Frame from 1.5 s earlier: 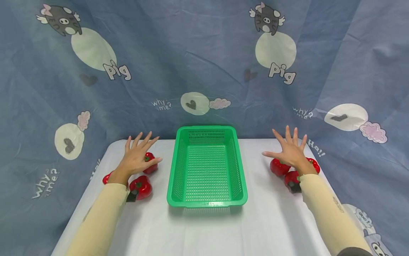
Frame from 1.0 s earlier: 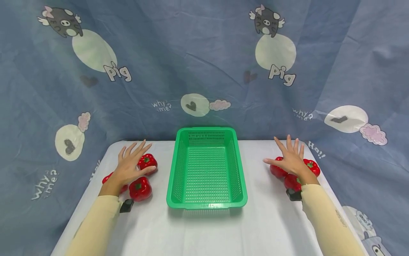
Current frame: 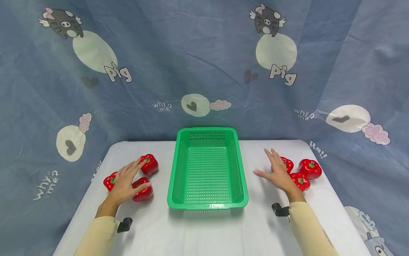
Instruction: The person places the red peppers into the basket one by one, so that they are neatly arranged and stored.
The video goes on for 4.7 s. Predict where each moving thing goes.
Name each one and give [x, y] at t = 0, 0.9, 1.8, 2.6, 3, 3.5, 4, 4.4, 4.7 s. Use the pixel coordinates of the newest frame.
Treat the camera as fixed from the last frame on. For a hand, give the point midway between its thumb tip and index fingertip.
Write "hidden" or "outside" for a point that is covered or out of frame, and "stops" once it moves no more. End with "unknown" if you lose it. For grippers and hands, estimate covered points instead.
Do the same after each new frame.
red bell pepper: [142, 191] [142, 191] [142, 191] [142, 191] [143, 189] [143, 188] [143, 187] [145, 180] [147, 174]
left hand: [142, 173] [147, 180] [145, 184] [145, 186] [144, 187] [143, 187] [143, 185] [144, 180] [146, 173]
right hand: [253, 160] [240, 167] [235, 171] stops

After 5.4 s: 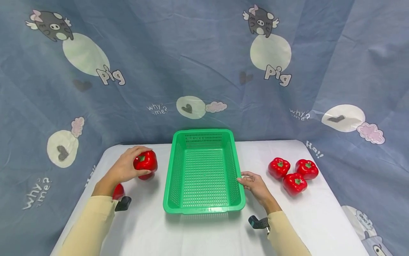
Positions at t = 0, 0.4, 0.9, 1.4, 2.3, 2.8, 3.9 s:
red bell pepper: [146, 161] [150, 155] [159, 144] [170, 139] [184, 140] [187, 144] [190, 147]
left hand: [144, 162] [149, 154] [159, 145] [168, 139] [181, 139] [184, 143] [188, 147]

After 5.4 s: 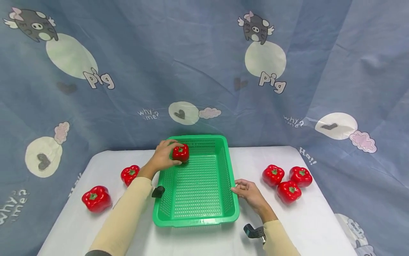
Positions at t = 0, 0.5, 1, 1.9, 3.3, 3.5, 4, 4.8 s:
left hand: [176, 154] [160, 159] [138, 168] [106, 186] [99, 198] [98, 197] [99, 198] [98, 190]

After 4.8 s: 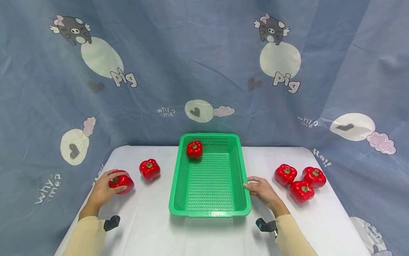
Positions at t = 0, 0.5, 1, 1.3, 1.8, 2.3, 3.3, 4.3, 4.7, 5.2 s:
red bell pepper: [121, 183] [126, 177] [130, 172] [134, 169] [143, 162] [153, 157] [179, 156] [189, 161] [191, 162] [192, 163]
left hand: [120, 180] [125, 176] [129, 172] [133, 169] [141, 162] [152, 159] [177, 158] [187, 163] [189, 164] [190, 166]

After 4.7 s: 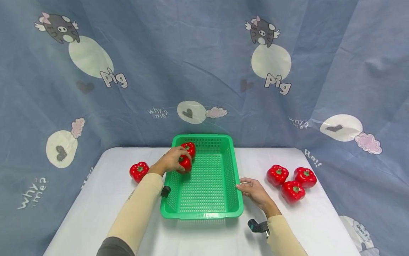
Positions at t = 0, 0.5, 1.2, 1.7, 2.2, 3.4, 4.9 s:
left hand: [181, 166] [182, 168] [184, 170] [185, 168] [184, 168] [165, 163] [144, 173]

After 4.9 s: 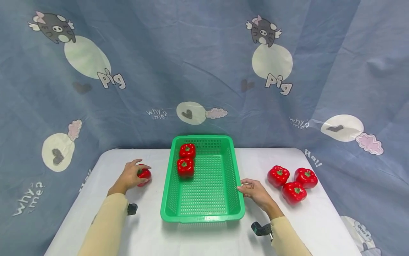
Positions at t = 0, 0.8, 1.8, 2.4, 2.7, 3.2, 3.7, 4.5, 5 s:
red bell pepper: [142, 176] [142, 176] [144, 176] [145, 177] [142, 174] [144, 172] [150, 172] [163, 173] [173, 175]
left hand: [143, 175] [142, 175] [144, 178] [143, 177] [140, 175] [142, 171] [147, 171] [162, 172] [171, 174]

